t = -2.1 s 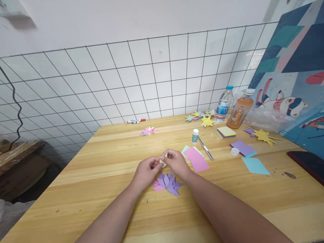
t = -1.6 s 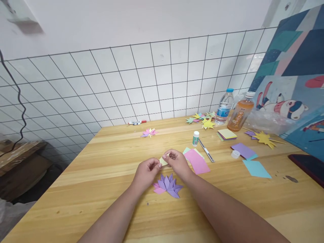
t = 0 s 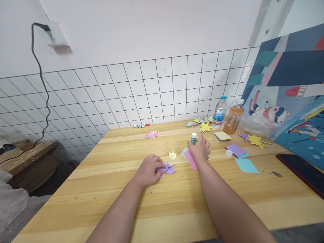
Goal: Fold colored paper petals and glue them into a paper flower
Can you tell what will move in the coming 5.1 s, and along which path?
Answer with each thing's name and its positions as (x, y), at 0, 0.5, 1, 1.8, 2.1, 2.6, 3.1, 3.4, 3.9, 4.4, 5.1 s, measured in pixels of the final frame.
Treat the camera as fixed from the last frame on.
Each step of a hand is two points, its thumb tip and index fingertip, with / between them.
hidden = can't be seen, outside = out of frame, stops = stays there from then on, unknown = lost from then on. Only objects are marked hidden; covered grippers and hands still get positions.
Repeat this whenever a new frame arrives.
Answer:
purple and pink paper flower: (168, 169) (169, 165) (163, 169) (163, 173) stops
green and white glue stick: (193, 139) (186, 138) (174, 156) (168, 157) (169, 155) (170, 154) (169, 156) (167, 158) (170, 156) (169, 157) (172, 146)
left hand: (164, 171)/(167, 170) (167, 169)/(171, 168) (163, 165)/(164, 162) (164, 166)/(162, 162) (164, 166)/(164, 163) (164, 167)/(164, 163) (161, 166)/(163, 164) (161, 166)/(161, 164) (161, 166)/(163, 164) (162, 166)/(164, 158) (163, 160)/(163, 154)
right hand: (191, 141)/(201, 133) (184, 140)/(186, 135) (172, 151)/(175, 154) (164, 158)/(167, 156) (165, 157)/(169, 154) (166, 155)/(170, 152) (166, 156)/(169, 155) (163, 158)/(168, 156) (168, 153)/(170, 155) (165, 158)/(168, 156) (172, 147)/(173, 145)

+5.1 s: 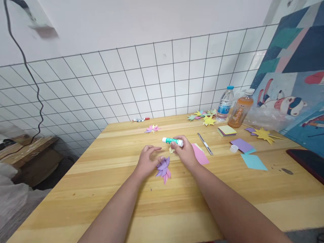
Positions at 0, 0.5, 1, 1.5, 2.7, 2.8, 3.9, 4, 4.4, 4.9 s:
green and white glue stick: (173, 142) (157, 150) (154, 152) (153, 152) (153, 153) (153, 153) (206, 131) (205, 131) (203, 129) (193, 135)
left hand: (163, 156)/(163, 149) (153, 149)/(154, 145) (150, 148)/(152, 146) (151, 150)/(151, 146) (153, 150)/(149, 151) (153, 150)/(149, 151) (158, 154)/(159, 153) (159, 154)/(159, 153) (160, 154)/(160, 154) (162, 160)/(165, 158)
right hand: (172, 143)/(174, 140) (159, 157)/(160, 149) (157, 158)/(157, 165) (156, 158)/(157, 165) (157, 162)/(158, 161) (158, 161)/(159, 160) (208, 128)/(210, 127) (209, 127)/(211, 129) (201, 129)/(202, 130) (192, 139)/(193, 137)

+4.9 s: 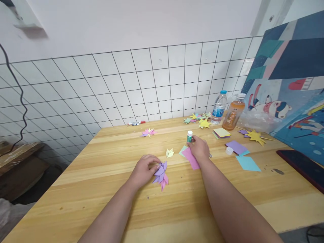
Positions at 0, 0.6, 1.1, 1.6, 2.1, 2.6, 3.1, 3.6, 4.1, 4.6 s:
pale yellow folded paper petal: (170, 153) (169, 154) (167, 161) (165, 163) (165, 164) (165, 165) (165, 165) (166, 166) (166, 164) (165, 162)
purple and pink paper flower: (161, 174) (162, 175) (161, 175) (161, 175) (162, 175) (162, 176) (162, 175) (162, 176) (157, 173) (156, 163)
left hand: (159, 165)/(162, 163) (159, 167)/(162, 167) (158, 168)/(164, 166) (158, 167)/(163, 166) (158, 167)/(165, 168) (162, 168)/(166, 170) (163, 170)/(166, 177) unknown
right hand: (189, 142)/(190, 140) (170, 154)/(172, 152) (169, 161)/(171, 162) (168, 163)/(169, 163) (168, 164)/(169, 163) (165, 163)/(169, 162) (164, 161)/(169, 161) (163, 159)/(170, 160) (167, 157)/(168, 158) (165, 157)/(165, 157)

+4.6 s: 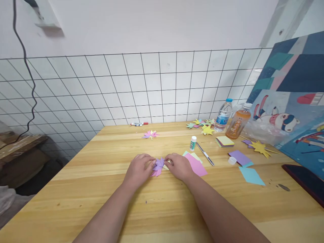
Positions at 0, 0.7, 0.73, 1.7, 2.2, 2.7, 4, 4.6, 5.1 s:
pale yellow folded paper petal: (166, 167) (170, 166) (170, 166) (169, 168) (168, 169) (174, 170) (161, 173) stops
purple and pink paper flower: (158, 167) (160, 169) (161, 169) (161, 167) (162, 166) (168, 166) (164, 164) (167, 164) (165, 161)
left hand: (155, 162)/(156, 161) (160, 173)/(162, 159) (160, 173)/(161, 159) (139, 151)/(145, 154) (136, 150)/(144, 154) (141, 151)/(145, 154) (160, 170)/(163, 168) (158, 171)/(163, 167) (153, 161)/(155, 162)
right hand: (166, 161)/(166, 161) (186, 147)/(185, 147) (184, 148)/(183, 148) (164, 172)/(161, 172) (172, 153)/(170, 157) (173, 161)/(167, 159) (174, 164)/(165, 166) (176, 160)/(168, 159) (184, 165)/(188, 156)

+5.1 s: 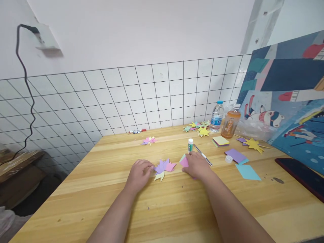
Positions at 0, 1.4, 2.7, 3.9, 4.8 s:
left hand: (153, 166)/(155, 168) (160, 168)/(161, 164) (156, 165)/(158, 169) (162, 171)/(163, 174) (158, 166)/(159, 167)
right hand: (183, 168)/(187, 159) (162, 168)/(160, 158) (162, 167)/(161, 164) (161, 166)/(162, 168) (204, 154)/(207, 154)

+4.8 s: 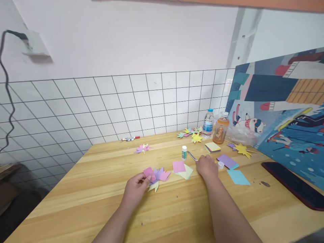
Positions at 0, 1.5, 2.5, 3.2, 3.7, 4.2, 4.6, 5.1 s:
pink paper square: (149, 174) (133, 169) (134, 169) (134, 169) (137, 170) (137, 169) stops
slim silver utility knife: (194, 158) (150, 174) (151, 174) (151, 173) (153, 172) stops
left hand: (152, 177)/(153, 178) (135, 170)/(135, 169) (136, 169)/(137, 170) (136, 170)/(137, 169) (142, 171)/(142, 171) (143, 171)/(142, 170) (143, 171)/(143, 170) (146, 172)/(146, 171)
right hand: (197, 161)/(200, 161) (162, 178)/(152, 172) (162, 177)/(153, 171) (162, 177)/(152, 171) (162, 177)/(153, 169) stops

